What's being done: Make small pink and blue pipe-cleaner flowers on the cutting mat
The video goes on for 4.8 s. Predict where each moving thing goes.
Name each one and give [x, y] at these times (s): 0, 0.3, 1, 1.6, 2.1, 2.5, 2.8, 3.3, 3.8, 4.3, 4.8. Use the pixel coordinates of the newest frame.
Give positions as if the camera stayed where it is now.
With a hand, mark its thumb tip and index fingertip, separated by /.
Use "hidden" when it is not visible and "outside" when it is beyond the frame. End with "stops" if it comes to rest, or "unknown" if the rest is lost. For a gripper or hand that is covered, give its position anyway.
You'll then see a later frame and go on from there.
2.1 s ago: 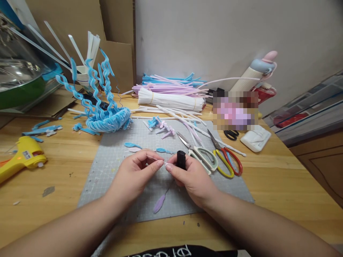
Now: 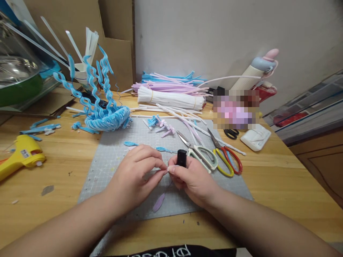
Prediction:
black lighter: [182, 159] [182, 158] [180, 160] [182, 159] [184, 159] [185, 162] [185, 160] [185, 161] [188, 156] [198, 156] [190, 160]
pale pink pipe-cleaner petal: [169, 168] [170, 168] [171, 168] [173, 167] [175, 168] [174, 169] [174, 168] [174, 169] [177, 163] [185, 160] [176, 162]
left hand: [163, 167]/[166, 171] [164, 167]/[166, 170] [163, 168]/[168, 167] [161, 169]/[166, 168] [160, 172]/[164, 171] [159, 175]/[162, 174] [160, 170]/[163, 170] [161, 173]/[165, 171] [161, 164]/[166, 167] [153, 161]/[156, 161] [165, 165]/[163, 163]
right hand: [167, 168]/[171, 170] [168, 167]/[172, 169] [166, 170]/[172, 172] [166, 169]/[171, 171] [167, 171]/[174, 173] [168, 171]/[175, 173] [168, 170]/[175, 171] [168, 173]/[174, 174] [171, 163]/[179, 166] [177, 160]/[182, 163] [171, 163]/[171, 164]

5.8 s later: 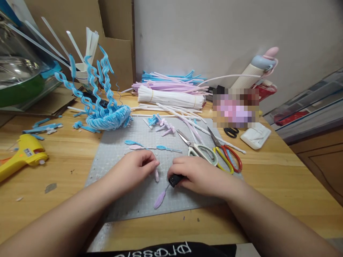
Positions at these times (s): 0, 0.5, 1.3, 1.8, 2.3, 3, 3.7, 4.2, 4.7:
black lighter: [176, 179] [186, 150] [180, 157] [181, 158] [205, 139] [201, 141] [198, 143] [171, 172] [174, 163]
pale pink pipe-cleaner petal: [156, 175] [152, 170] [173, 153] [171, 149] [205, 127] [200, 130] [197, 132] [157, 168] [157, 169]
lilac-pink pipe-cleaner petal: [160, 198] [165, 147] [167, 145] [167, 147] [205, 125] [199, 128] [194, 130] [158, 174] [157, 174]
left hand: [159, 162]/[154, 171] [158, 156]/[154, 163] [166, 168]/[174, 164] [161, 171]/[171, 167] [195, 217]/[196, 179] [170, 195]/[147, 163] [136, 194]/[116, 161] [107, 168]/[88, 154] [136, 149]/[133, 151]
right hand: [179, 183]/[173, 185] [177, 156]/[178, 158] [171, 162]/[172, 164] [172, 164]/[170, 163] [193, 138]/[195, 139] [189, 139]/[191, 141] [187, 141]/[188, 143] [172, 176]/[171, 177] [166, 167]/[167, 169]

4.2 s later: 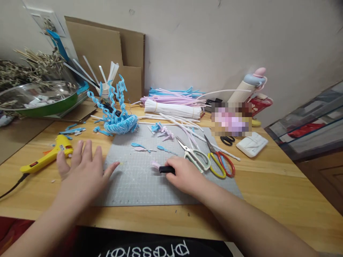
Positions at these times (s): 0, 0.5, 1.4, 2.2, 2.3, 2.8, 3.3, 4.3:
black lighter: [167, 170] [170, 163] [183, 146] [183, 144] [183, 144] [176, 150] [170, 154] [170, 155]
pale pink pipe-cleaner petal: [156, 165] [155, 165] [148, 176] stops
lilac-pink pipe-cleaner petal: [156, 168] [155, 169] [149, 179] stops
pale pink pipe-cleaner petal: [140, 149] [141, 150] [160, 152] [157, 151] [157, 151] [154, 145] [159, 151] [159, 153]
left hand: [118, 162]/[105, 151] [141, 149]/[138, 151] [161, 154]/[157, 157] [157, 152]/[154, 154] [157, 152]/[153, 157] [153, 148]/[148, 154] [157, 154]/[151, 158] [159, 155]/[153, 159]
right hand: [168, 173]/[167, 173] [163, 165]/[164, 167] [172, 146]/[173, 148] [171, 145]/[172, 146] [171, 145]/[173, 146] [180, 141]/[171, 149] [166, 155]/[169, 162] [164, 156]/[163, 160]

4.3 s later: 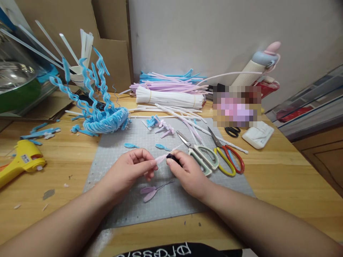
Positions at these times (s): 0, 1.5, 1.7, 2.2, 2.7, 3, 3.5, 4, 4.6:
pale pink pipe-cleaner petal: [160, 159] [159, 158] [159, 157] [153, 154] [159, 158] stops
left hand: [161, 162]/[153, 166] [159, 159]/[154, 161] [159, 159]/[156, 157] [156, 153]/[152, 154] [160, 160]/[156, 158] [160, 159]/[155, 161] [159, 160]/[156, 162] stops
right hand: [166, 160]/[166, 164] [168, 162]/[173, 161] [166, 161]/[172, 161] [163, 164]/[172, 162] [166, 162]/[172, 160] [167, 162]/[172, 162] [166, 163]/[171, 161] [173, 156]/[178, 156] [171, 158]/[175, 157]

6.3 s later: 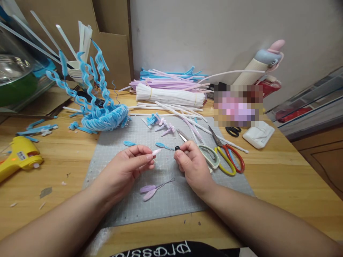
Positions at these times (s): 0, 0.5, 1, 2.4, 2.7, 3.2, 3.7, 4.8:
black lighter: [178, 149] [179, 147] [180, 147] [180, 164] [178, 159] [176, 160] [176, 161] [181, 158]
pale pink pipe-cleaner petal: [155, 152] [156, 154] [156, 153] [163, 161] [166, 167] [164, 163] [164, 165] [169, 165]
left hand: [157, 157]/[152, 155] [157, 156]/[154, 157] [154, 156]/[152, 158] [164, 164]/[159, 166] [165, 164]/[160, 164] [163, 162]/[159, 154] [163, 162]/[159, 162] [160, 161]/[153, 142]
right hand: [175, 151]/[181, 153] [178, 149]/[183, 151] [178, 149]/[182, 151] [162, 166]/[164, 164] [164, 163]/[167, 167] [162, 164]/[169, 168] [161, 166]/[168, 169] [166, 164]/[174, 168]

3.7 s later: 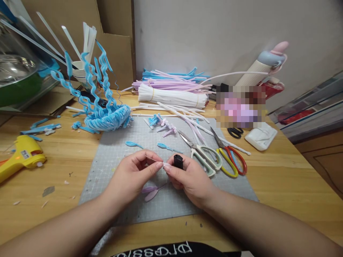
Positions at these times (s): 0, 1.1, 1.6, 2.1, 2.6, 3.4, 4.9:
left hand: [165, 163]/[162, 162] [163, 162]/[155, 142] [162, 166]/[162, 169] [160, 167]/[161, 154] [164, 169]/[161, 156] [163, 164]/[159, 166] [167, 169]/[164, 175]
right hand: [163, 166]/[170, 170] [169, 164]/[177, 169] [167, 166]/[171, 169] [168, 169]/[170, 171] stops

